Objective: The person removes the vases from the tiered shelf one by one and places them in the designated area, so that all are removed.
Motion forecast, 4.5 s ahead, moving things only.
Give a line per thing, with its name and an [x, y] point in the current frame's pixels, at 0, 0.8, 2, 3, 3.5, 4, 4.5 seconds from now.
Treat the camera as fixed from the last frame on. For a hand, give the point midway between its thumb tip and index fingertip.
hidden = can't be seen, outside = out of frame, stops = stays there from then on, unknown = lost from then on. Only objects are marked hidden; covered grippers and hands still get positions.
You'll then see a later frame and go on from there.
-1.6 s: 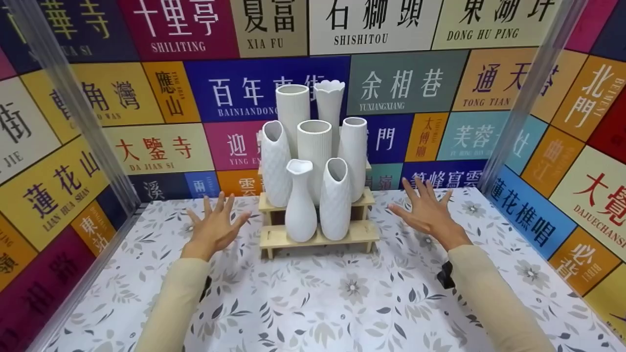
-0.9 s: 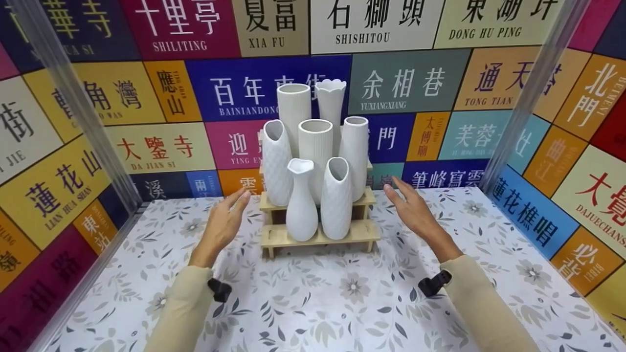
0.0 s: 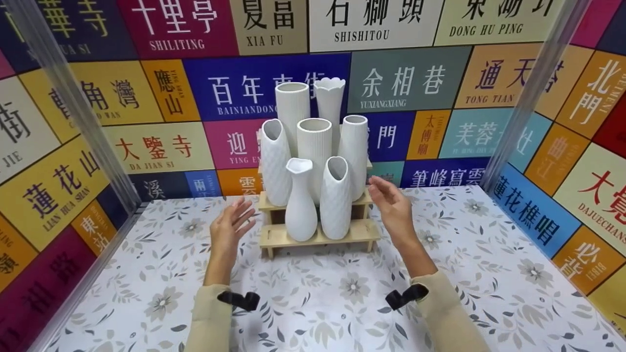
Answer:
white diamond-textured vase with slanted mouth: [335, 198] [335, 198] [336, 198] [339, 198] [355, 191] [373, 184] [380, 182]
left hand: [246, 194] [259, 224] [268, 234] stops
right hand: [377, 178] [357, 184] [347, 196] [348, 200] [365, 192] [384, 183] [389, 183]

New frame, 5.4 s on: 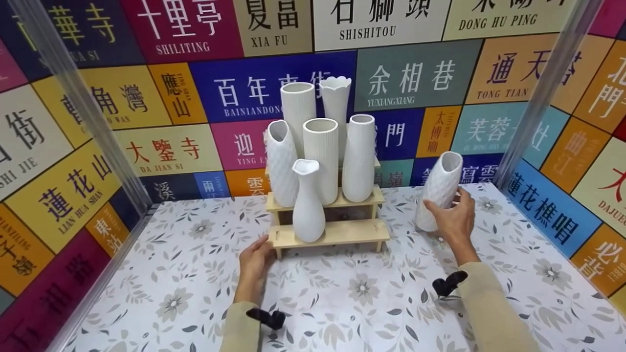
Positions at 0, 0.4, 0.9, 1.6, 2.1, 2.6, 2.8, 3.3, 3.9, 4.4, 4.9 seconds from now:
white diamond-textured vase with slanted mouth: [439, 192] [456, 193] [467, 190] stops
right hand: [447, 189] [465, 190] [476, 189] [477, 187] [486, 178] [434, 172] [403, 178] [349, 193] [326, 202] [316, 208] [325, 213]

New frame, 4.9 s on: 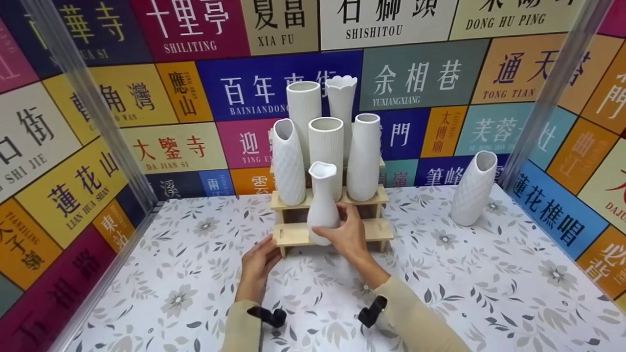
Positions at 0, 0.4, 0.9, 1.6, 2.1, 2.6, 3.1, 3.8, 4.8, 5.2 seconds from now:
white bulbous vase with narrow flared neck: [323, 204] [355, 202] [400, 198] [433, 197] [441, 199] [448, 194] [446, 193] stops
right hand: [329, 212] [362, 210] [405, 206] [439, 202] [445, 204] [454, 202] [453, 200] [452, 193] [385, 154] [374, 158]

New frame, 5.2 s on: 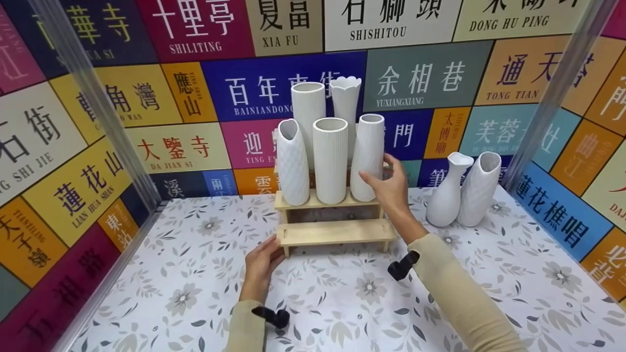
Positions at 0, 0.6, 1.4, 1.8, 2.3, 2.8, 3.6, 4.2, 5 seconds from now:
white tapered vase with round mouth: [367, 158] [368, 158] [384, 171] [401, 180] [438, 181] [476, 185] [506, 203] stops
right hand: [378, 159] [376, 162] [392, 177] [410, 186] [445, 186] [481, 188] [509, 207] [511, 214] [512, 213]

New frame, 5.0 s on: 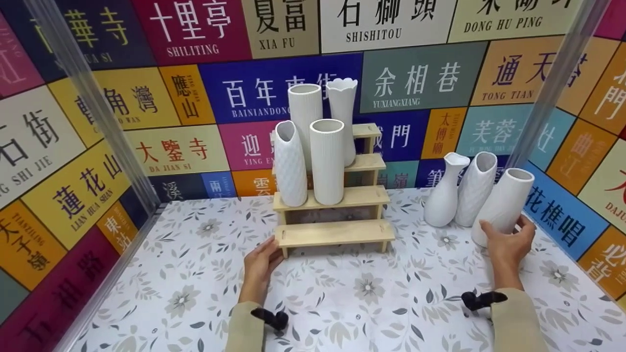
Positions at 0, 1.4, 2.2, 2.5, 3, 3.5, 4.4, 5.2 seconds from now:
white ribbed cylindrical vase: [328, 162] [328, 162] [328, 162] [328, 162] [328, 162] [327, 162] [333, 167] [366, 188]
right hand: [509, 212] [524, 162] [398, 148] [366, 152] [345, 161] [338, 166] [340, 170] [371, 193]

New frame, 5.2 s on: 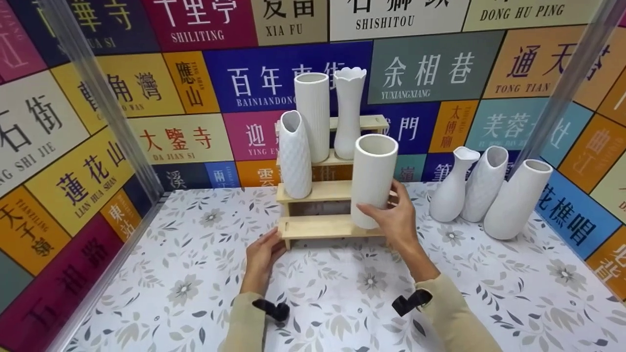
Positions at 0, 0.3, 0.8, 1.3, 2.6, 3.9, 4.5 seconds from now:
white ribbed cylindrical vase: [373, 182] [389, 176] [438, 171] [468, 182] [486, 204] [485, 201] [493, 198]
right hand: [378, 187] [396, 182] [441, 177] [473, 186] [490, 209] [500, 199] [477, 168]

